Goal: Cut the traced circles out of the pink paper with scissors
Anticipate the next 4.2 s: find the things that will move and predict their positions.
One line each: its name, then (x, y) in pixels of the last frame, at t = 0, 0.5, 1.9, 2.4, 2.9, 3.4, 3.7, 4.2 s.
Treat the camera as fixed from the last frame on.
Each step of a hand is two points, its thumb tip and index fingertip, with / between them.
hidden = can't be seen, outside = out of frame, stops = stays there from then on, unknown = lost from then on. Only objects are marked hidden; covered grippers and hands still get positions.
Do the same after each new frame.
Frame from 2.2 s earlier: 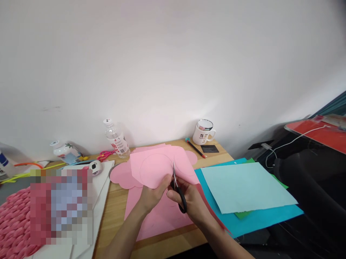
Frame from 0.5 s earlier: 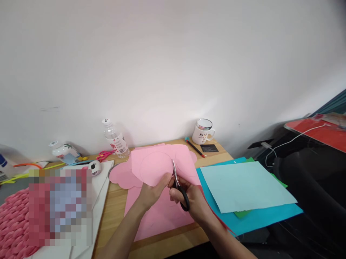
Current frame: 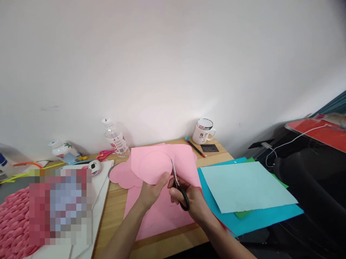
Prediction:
left hand: (168, 173)/(168, 178) (174, 172)/(170, 188) (161, 166)/(165, 167) (161, 170)/(165, 183) (161, 171)/(165, 182) (161, 171)/(164, 176) (161, 171)/(165, 183) (159, 172)/(162, 177)
right hand: (169, 190)/(171, 191) (168, 190)/(167, 192) (169, 190)/(170, 184) stops

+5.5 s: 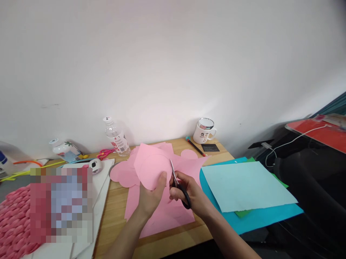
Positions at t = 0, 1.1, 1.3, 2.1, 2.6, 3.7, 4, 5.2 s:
pink paper sheet with traced circles: (174, 176) (173, 179) (173, 179) (173, 181) (172, 183) (168, 185) stops

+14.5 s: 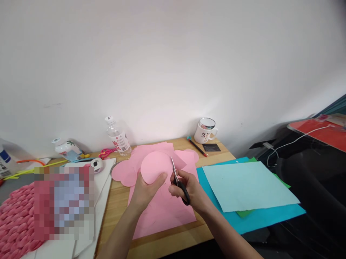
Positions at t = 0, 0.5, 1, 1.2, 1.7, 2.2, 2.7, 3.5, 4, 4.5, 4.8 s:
left hand: (166, 172)/(164, 166) (164, 171)/(165, 171) (165, 170)/(160, 168) (166, 172)/(161, 168) (166, 172)/(160, 167) (164, 171)/(162, 170) (161, 168)/(160, 172) (166, 171)/(163, 170) (163, 170)/(161, 170) (160, 168)/(160, 173) (163, 171)/(159, 170)

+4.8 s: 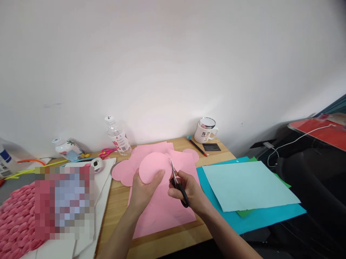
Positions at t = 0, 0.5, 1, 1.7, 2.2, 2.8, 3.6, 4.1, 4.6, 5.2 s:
black-handled scissors: (177, 183) (177, 183) (177, 182) (184, 197) (210, 177) (196, 175) (209, 181) (177, 189) (179, 185) (180, 184)
pink paper sheet with traced circles: (167, 187) (167, 187) (166, 183) (166, 183) (166, 183) (158, 171) (167, 164) (154, 162) stops
pink paper circle: (155, 168) (156, 167) (154, 167) (125, 164) stops
left hand: (163, 170)/(159, 170) (164, 170)/(161, 170) (163, 171)/(159, 173) (140, 161)/(141, 163) (169, 173)/(167, 176) (188, 207)/(194, 206) (174, 168)/(172, 170) (160, 163)/(160, 163) unknown
right hand: (165, 195)/(171, 184) (166, 192)/(172, 185) (168, 189)/(172, 187) (177, 202)/(179, 201) (201, 174)/(203, 176) (183, 178)/(188, 172) (192, 180)/(197, 175) (164, 200)/(167, 187) (167, 189)/(171, 183) (167, 189)/(172, 180)

